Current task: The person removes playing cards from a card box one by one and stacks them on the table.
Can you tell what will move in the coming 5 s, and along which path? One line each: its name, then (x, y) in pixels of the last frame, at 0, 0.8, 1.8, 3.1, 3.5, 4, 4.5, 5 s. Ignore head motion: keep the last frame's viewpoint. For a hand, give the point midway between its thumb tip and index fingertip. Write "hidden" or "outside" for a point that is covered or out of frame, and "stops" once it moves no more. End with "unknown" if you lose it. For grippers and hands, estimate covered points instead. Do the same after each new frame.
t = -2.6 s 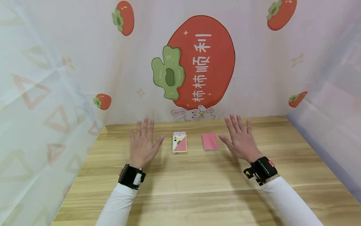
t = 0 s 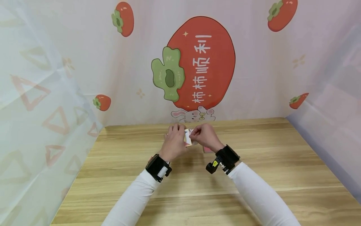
pink-backed playing card: (191, 134) (193, 137) (195, 140) (210, 132) (209, 136) (207, 140) stops
left hand: (184, 139) (181, 139) (180, 140) (174, 140) stops
right hand: (188, 138) (198, 134) (193, 144) (206, 137) (206, 142) (204, 143) (204, 145) (204, 146)

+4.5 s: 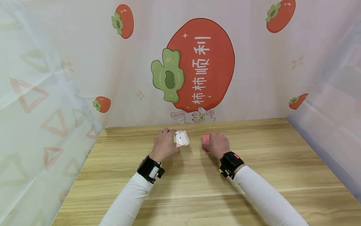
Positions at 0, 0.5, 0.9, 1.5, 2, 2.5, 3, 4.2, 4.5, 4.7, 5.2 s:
left hand: (175, 142) (174, 143) (174, 143) (174, 146) (180, 147) (181, 147) (181, 147) (180, 147) (180, 147) (180, 147) (178, 147)
right hand: (205, 146) (204, 147) (203, 147) (199, 142) (184, 145) (185, 145) (185, 144) (186, 150) (186, 151) (187, 151) (192, 151)

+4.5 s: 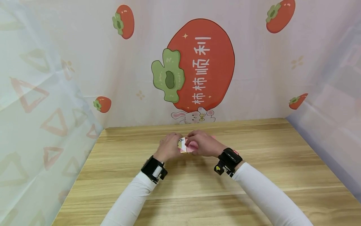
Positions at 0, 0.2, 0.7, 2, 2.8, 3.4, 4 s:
pink-backed playing card: (192, 146) (191, 146) (191, 145) (205, 135) (206, 138) stops
right hand: (186, 151) (187, 151) (192, 150) (203, 139) (204, 143) stops

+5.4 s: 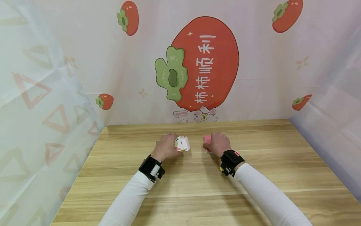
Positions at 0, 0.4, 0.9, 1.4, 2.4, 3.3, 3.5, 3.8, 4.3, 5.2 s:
pink-backed playing card: hidden hidden hidden hidden (191, 144) (192, 147) (192, 148) (191, 146) (199, 142) (209, 139)
left hand: (177, 147) (177, 147) (180, 147) (184, 145) (180, 145) (180, 146) (180, 146) (179, 147) stops
right hand: (205, 146) (205, 144) (187, 141) (187, 144) (193, 145) (186, 149) (187, 149) (190, 150) (198, 146) (207, 143)

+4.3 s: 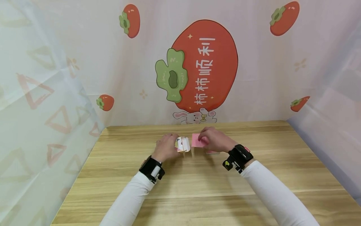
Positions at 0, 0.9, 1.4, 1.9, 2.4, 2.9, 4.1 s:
pink-backed playing card: (200, 140) (209, 138) (206, 141) (210, 142) stops
right hand: (198, 146) (206, 144) (205, 146) (205, 146) (205, 146) (192, 140) (187, 147)

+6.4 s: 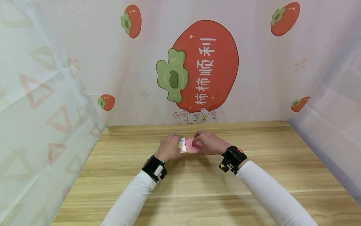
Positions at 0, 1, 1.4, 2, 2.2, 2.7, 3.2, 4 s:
pink-backed playing card: (193, 145) (205, 134) (208, 139) stops
right hand: (192, 151) (203, 141) (206, 145) stops

